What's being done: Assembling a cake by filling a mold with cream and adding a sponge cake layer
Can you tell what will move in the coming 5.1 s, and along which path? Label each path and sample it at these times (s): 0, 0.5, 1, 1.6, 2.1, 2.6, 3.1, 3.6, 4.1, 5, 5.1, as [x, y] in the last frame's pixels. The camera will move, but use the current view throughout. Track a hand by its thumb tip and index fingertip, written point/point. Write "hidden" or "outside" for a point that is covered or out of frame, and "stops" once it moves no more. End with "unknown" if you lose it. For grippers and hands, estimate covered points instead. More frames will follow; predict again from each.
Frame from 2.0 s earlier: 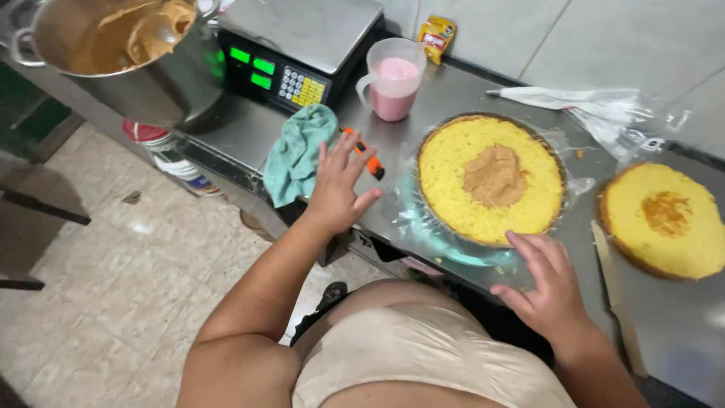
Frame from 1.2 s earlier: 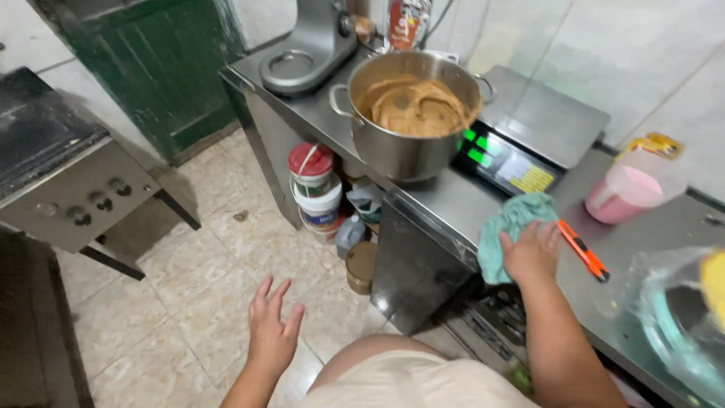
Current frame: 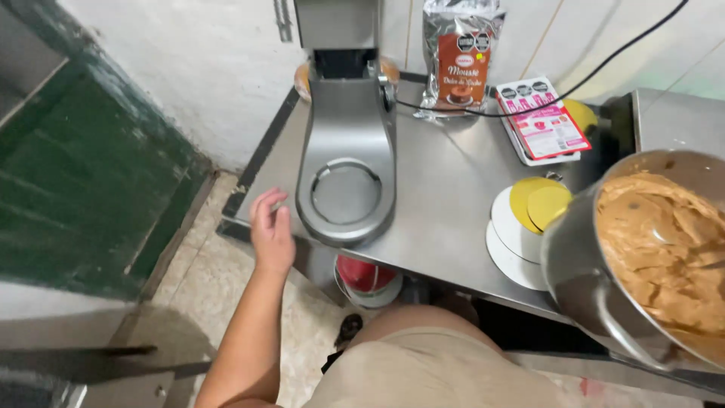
gray stand mixer: [346, 130] [357, 124] [376, 128] [389, 117] stops
small golden cake in cling film: [302, 80] [302, 80] [302, 80] [302, 80] [323, 87] [306, 135] [319, 146] stops
small round golden cake: [389, 74] [389, 74] [389, 74] [389, 74] [389, 74] [389, 74] [389, 74] [372, 79] [275, 123] [100, 266] [155, 228]
clear cling film: hidden hidden [358, 72] [358, 72] [358, 72] [358, 72] [358, 72] [358, 69] [251, 125] [77, 266] [124, 225]
left hand: [284, 208]/[286, 197] [339, 149]/[320, 113] [352, 160]/[337, 114] [299, 70]/[286, 67] [323, 64]/[324, 68] [299, 117]/[305, 121] [347, 83]/[339, 62] [365, 57]/[359, 66] [230, 132]/[242, 133] [56, 273]/[61, 271] [103, 233]/[112, 230]

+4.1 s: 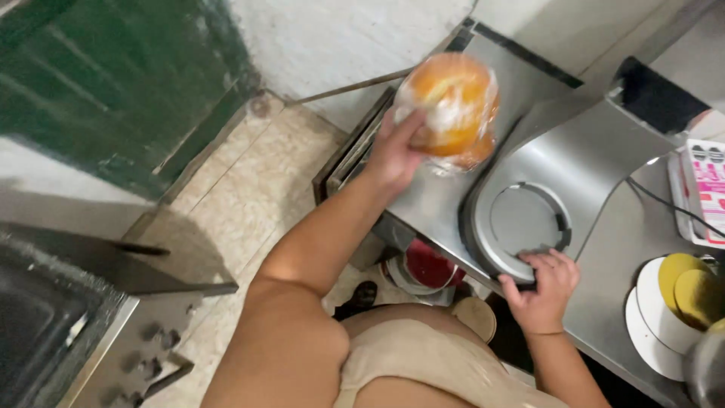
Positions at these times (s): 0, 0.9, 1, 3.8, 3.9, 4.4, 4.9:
small brown cake in plastic bag: [261, 108] [261, 108] [261, 108] [296, 162] [295, 148] [527, 66] [521, 88]
small round golden cake: [450, 104] [172, 190] [234, 160] hidden [399, 143] [363, 166] [285, 280]
clear cling film: [452, 111] [171, 193] [234, 164] hidden [397, 143] [367, 167] [291, 282]
left hand: [419, 108]/[405, 102] [147, 195]/[146, 190] [208, 165]/[208, 158] [290, 147]/[286, 133] [286, 126]/[293, 114] [474, 43]/outside [476, 61]/outside
right hand: [499, 274]/[522, 259] [328, 208]/[333, 204] [311, 191]/[315, 165] [392, 123]/[420, 130] [392, 130]/[424, 136] [360, 198]/[382, 190] [254, 310]/[285, 304]

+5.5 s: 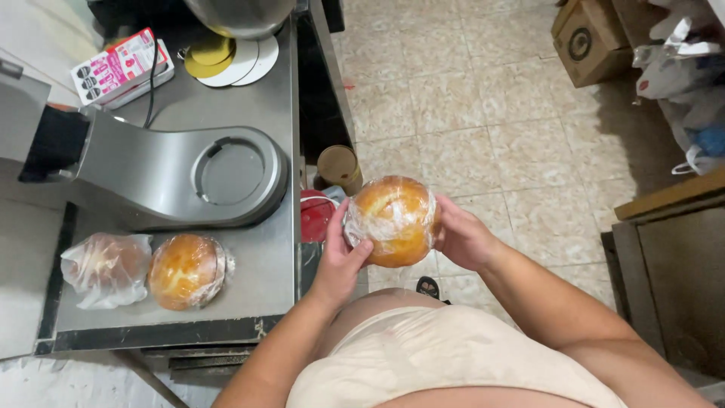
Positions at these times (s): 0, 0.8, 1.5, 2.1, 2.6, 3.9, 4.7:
small round golden cake: [392, 221] [527, 144] [549, 45] outside outside outside outside
clear cling film: [389, 224] [529, 134] [515, 14] outside outside outside outside
left hand: [372, 242]/[343, 201] [494, 135]/[497, 127] outside outside outside outside outside
right hand: [438, 220]/[424, 196] [561, 154]/[539, 125] [591, 45]/[555, 35] outside outside outside outside

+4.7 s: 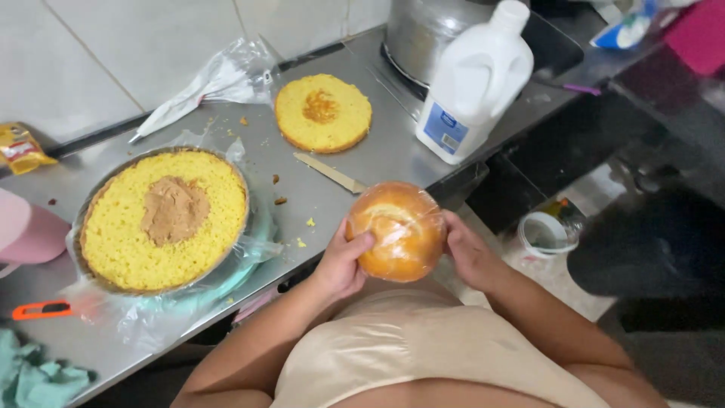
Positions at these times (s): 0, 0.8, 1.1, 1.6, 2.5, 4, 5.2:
small round golden cake: [395, 231] [336, 226] [329, 225] [317, 226] [343, 212] [382, 185] [376, 183]
clear cling film: [398, 229] [362, 187] [391, 184] [345, 67] [383, 77] stops
beige kitchen knife: [333, 175] [333, 175] [333, 175] [333, 175] [379, 176] [416, 178] [412, 194]
left hand: [380, 235]/[371, 207] [308, 240]/[301, 216] [286, 235]/[315, 217] [289, 237]/[294, 230] [331, 203]/[308, 208] [398, 215]/[378, 167] [398, 216]/[375, 167]
right hand: [456, 231]/[432, 237] [352, 160]/[345, 153] [431, 164]/[421, 155] outside [408, 198]/[413, 187] [443, 204]/[428, 181] [428, 211]/[414, 188]

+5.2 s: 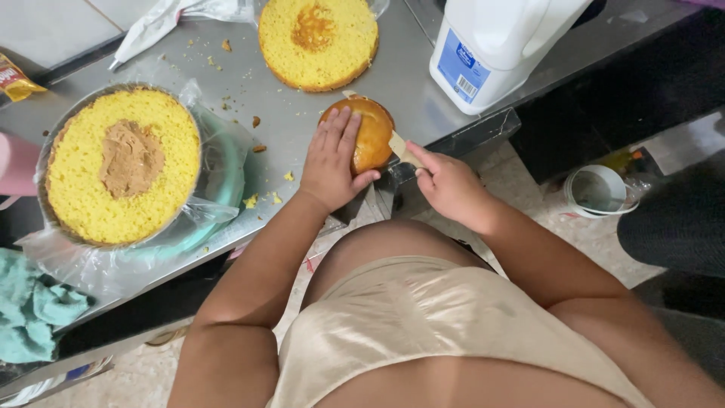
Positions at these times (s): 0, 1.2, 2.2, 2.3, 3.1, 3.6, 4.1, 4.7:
beige kitchen knife: [402, 150] [383, 168] [366, 179] [365, 183] [364, 191] [387, 150] [429, 95] [421, 87]
thin round cake slice: hidden hidden hidden hidden hidden [353, 136] [370, 127] [364, 130]
left hand: [383, 174]/[358, 114] [372, 187]/[354, 110] [379, 206]/[354, 112] [381, 210]/[353, 113] [355, 179]/[347, 112] [332, 162]/[300, 126] [394, 139]/[354, 100] [371, 129]/[343, 101]
right hand: [420, 171]/[407, 141] [400, 194]/[390, 160] [379, 205]/[371, 169] [379, 210]/[370, 174] [371, 206]/[361, 174] [425, 180]/[407, 153] [446, 150]/[443, 106] [445, 143]/[440, 101]

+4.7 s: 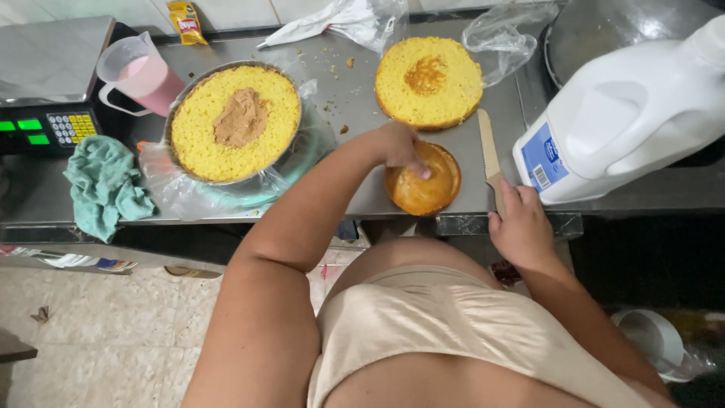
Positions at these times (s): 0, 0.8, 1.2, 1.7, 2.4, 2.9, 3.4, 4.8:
beige kitchen knife: [491, 161] [452, 137] stops
thin round cake slice: [424, 176] [399, 168] [213, 109] [227, 117] [211, 113] [207, 114] [202, 105] [208, 110]
left hand: [430, 178]/[417, 144] [393, 193]/[380, 155] [213, 119]/[213, 116] [215, 136]/[225, 130] [194, 185]/[227, 122] [188, 185]/[226, 123] [188, 190]/[231, 142] [201, 184]/[234, 126]
right hand: [491, 218]/[502, 181] [411, 194]/[424, 157] [247, 110]/[241, 119] [263, 113]/[250, 120] [227, 178]/[224, 117] [217, 168]/[224, 110] [221, 199]/[227, 137] [232, 185]/[232, 123]

